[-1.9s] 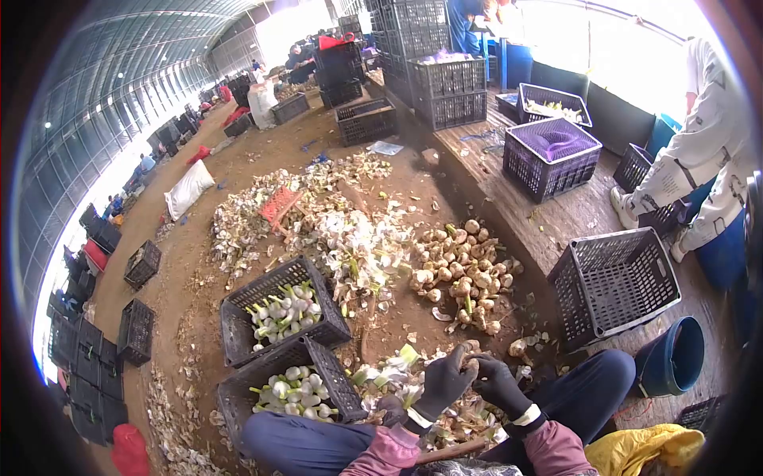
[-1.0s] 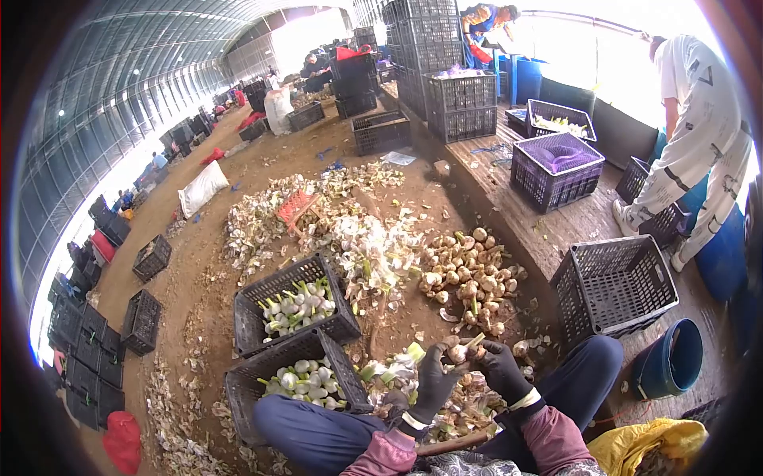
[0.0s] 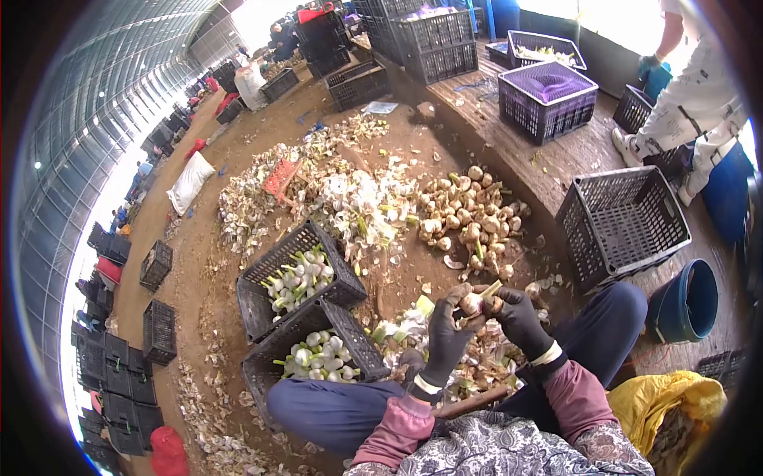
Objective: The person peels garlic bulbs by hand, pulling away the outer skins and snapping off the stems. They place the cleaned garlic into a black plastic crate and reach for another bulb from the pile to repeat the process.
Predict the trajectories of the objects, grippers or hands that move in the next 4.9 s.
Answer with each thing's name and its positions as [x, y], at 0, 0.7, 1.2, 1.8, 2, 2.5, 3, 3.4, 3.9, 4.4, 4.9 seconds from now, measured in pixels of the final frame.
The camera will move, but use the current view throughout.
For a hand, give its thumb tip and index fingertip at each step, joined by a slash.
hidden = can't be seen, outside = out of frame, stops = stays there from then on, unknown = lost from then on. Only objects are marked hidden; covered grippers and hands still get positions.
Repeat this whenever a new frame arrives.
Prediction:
garlic bulb with short stem: [471, 303] [473, 310] [466, 311] [489, 302] [489, 302] [490, 303] [491, 302] [488, 301] [491, 294] hidden hidden
left hand: [482, 317]/[465, 289] [459, 292]/[482, 295] [452, 296]/[468, 284] [478, 309]/[476, 297] [478, 304]/[475, 296] [478, 305]/[476, 300] [480, 305]/[476, 301] [470, 297]/[470, 296] [487, 306]/[484, 292] [378, 253]/[387, 250] [493, 264]/[499, 256]
right hand: [487, 301]/[476, 295] [488, 310]/[485, 300] [487, 330]/[479, 298] [495, 318]/[492, 288] [495, 318]/[490, 287] [495, 318]/[489, 289] [497, 316]/[490, 287] [490, 315]/[488, 284] [494, 308]/[490, 283] [498, 330]/[484, 319] [522, 313]/[509, 294]

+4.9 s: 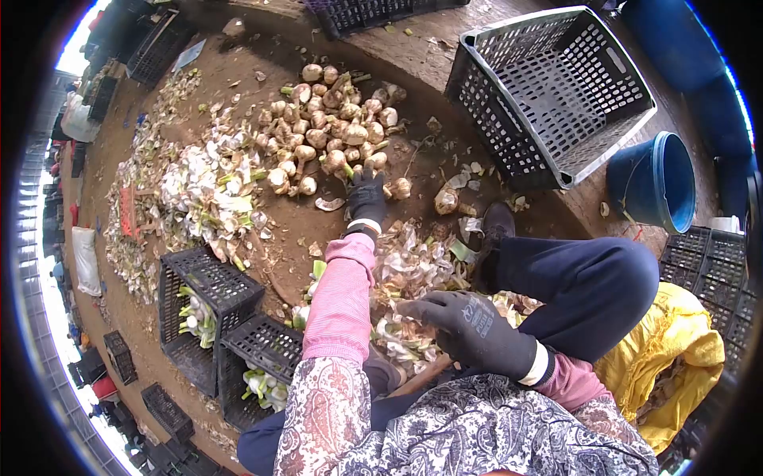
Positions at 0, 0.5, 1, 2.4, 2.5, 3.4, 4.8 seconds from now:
garlic bulb with brown base: hidden [366, 262] [355, 347] [358, 374] [354, 371] [345, 375] [367, 362]
left hand: [379, 190]/[381, 175] [360, 258]/[358, 243] [380, 366]/[332, 331] [387, 387]/[337, 359] [376, 391]/[338, 359] [306, 388]/[347, 350] [361, 366]/[343, 355]
right hand: [438, 323]/[404, 306] [432, 301]/[417, 275] [380, 339]/[366, 334] [376, 370]/[372, 363] [377, 366]/[376, 359] [385, 381]/[357, 356] [393, 364]/[352, 356]

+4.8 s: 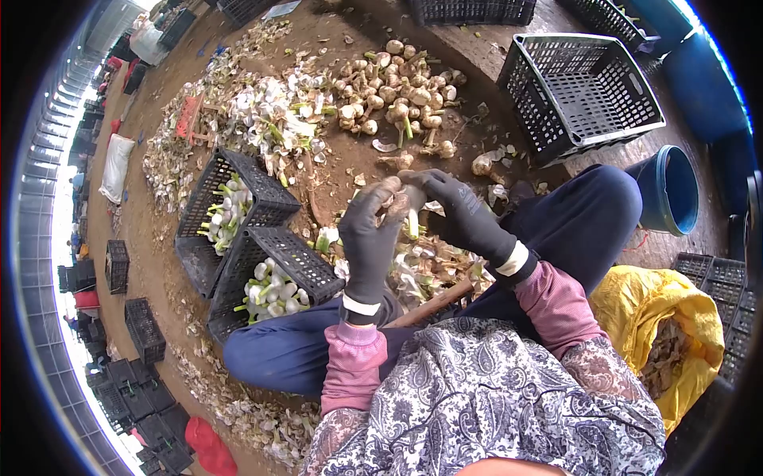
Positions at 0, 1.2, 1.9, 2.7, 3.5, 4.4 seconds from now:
garlic bulb with brown base: [410, 196] [430, 166] [418, 176] [414, 179] [399, 187] [412, 193]
left hand: [403, 203]/[393, 185] [412, 193]/[404, 181] [399, 185]/[394, 167] [395, 186]/[390, 172] [418, 206]/[385, 171] [431, 209]/[396, 179]
right hand: [429, 211]/[405, 174] [436, 180]/[425, 154] [420, 192]/[415, 152] [429, 203]/[413, 159] [431, 181]/[422, 170] [432, 184]/[423, 184]

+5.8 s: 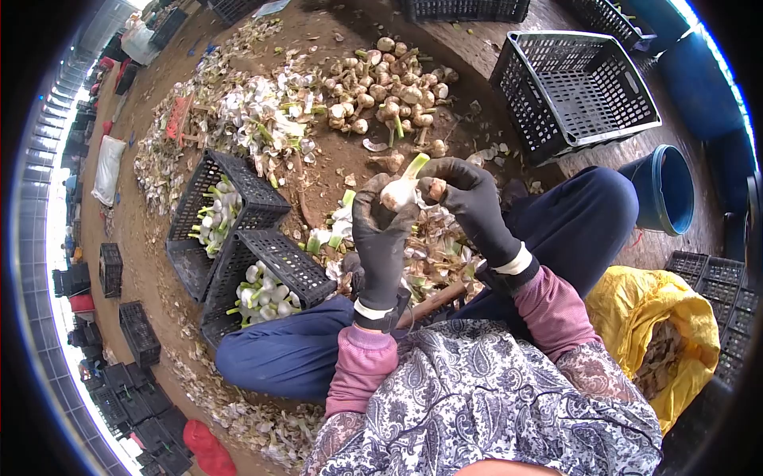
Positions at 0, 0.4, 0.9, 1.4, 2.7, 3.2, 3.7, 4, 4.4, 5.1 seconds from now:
garlic bulb with brown base: [398, 194] [385, 193] [392, 189] [400, 193] [396, 192] [346, 203] hidden hidden hidden hidden
large garlic bulb with long stem: [393, 162] [393, 162] [393, 162] [393, 162] [393, 162] [393, 162] [393, 162] [397, 162] [407, 166] [366, 203]
left hand: [411, 214]/[380, 179] [379, 201]/[383, 179] [392, 213]/[361, 172] [387, 204]/[383, 182] [418, 222]/[385, 179] [354, 210]/[344, 191] [380, 150]/[375, 138] [404, 171]/[396, 155] [398, 172]/[406, 142] [395, 217]/[359, 178]
right hand: [424, 186]/[422, 173] [420, 200]/[415, 189] [420, 184]/[412, 175] [405, 219]/[396, 173] [406, 212]/[397, 169] [422, 196]/[409, 188] [426, 207]/[415, 192] [451, 193]/[435, 165] [435, 183]/[434, 148] [406, 185]/[394, 182]

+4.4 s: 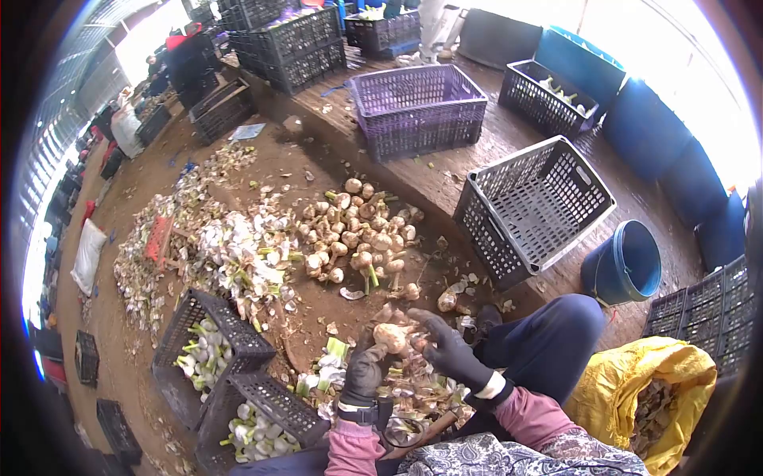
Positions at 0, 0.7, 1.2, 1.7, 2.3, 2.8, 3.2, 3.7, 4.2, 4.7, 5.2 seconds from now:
large garlic bulb with long stem: [390, 338] [361, 384] [383, 377] [373, 380] [388, 374] [375, 392] [377, 382] [386, 377] [389, 365] [369, 371] [346, 376]
left hand: [383, 346]/[386, 313] [387, 391]/[352, 361] [408, 377]/[369, 360] [342, 377]/[366, 361] [369, 392]/[388, 361] [357, 389]/[358, 352] [356, 374]/[357, 359] [376, 381]/[363, 372] [358, 375]/[362, 370] [364, 380]/[356, 356] [323, 383]/[337, 366]
right hand: [416, 348]/[412, 316] [394, 364]/[382, 359] [397, 367]/[388, 355] [403, 376]/[391, 368] [410, 348]/[403, 344] [395, 403]/[371, 365] [395, 392]/[367, 367] [401, 388]/[375, 359] [402, 382]/[385, 345] [387, 380]/[372, 355] [404, 372]/[388, 362]

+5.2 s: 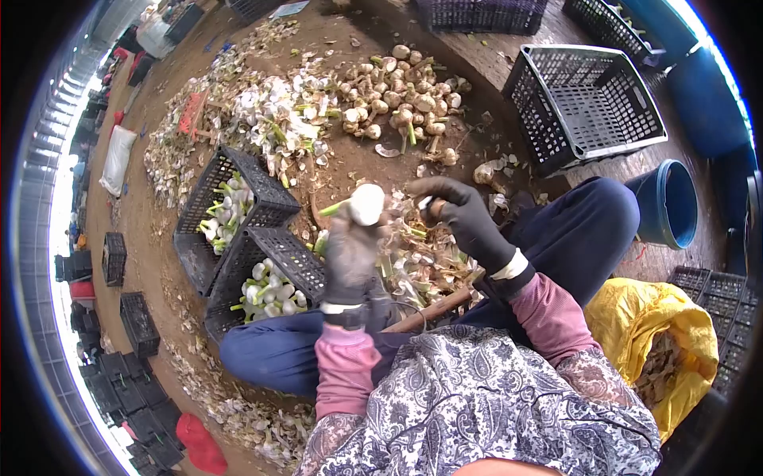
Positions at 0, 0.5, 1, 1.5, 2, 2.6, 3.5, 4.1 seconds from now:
garlic bulb with long stem: [448, 156] [448, 156] [436, 170] [418, 190] [405, 209] [403, 210] [401, 221] [385, 228]
left hand: [339, 210]/[359, 195] [398, 180]/[390, 161] [441, 171]/[445, 161] [417, 213]/[408, 176] [414, 233]/[382, 199] [419, 237]/[386, 193] [380, 200]/[409, 189] [360, 225]/[370, 192]
right hand: [430, 208]/[415, 194] [441, 239]/[429, 226] [461, 222]/[453, 202] [444, 182]/[437, 180] [418, 206]/[402, 201] [427, 211]/[414, 201] [420, 216]/[416, 208] [409, 264]/[394, 210]

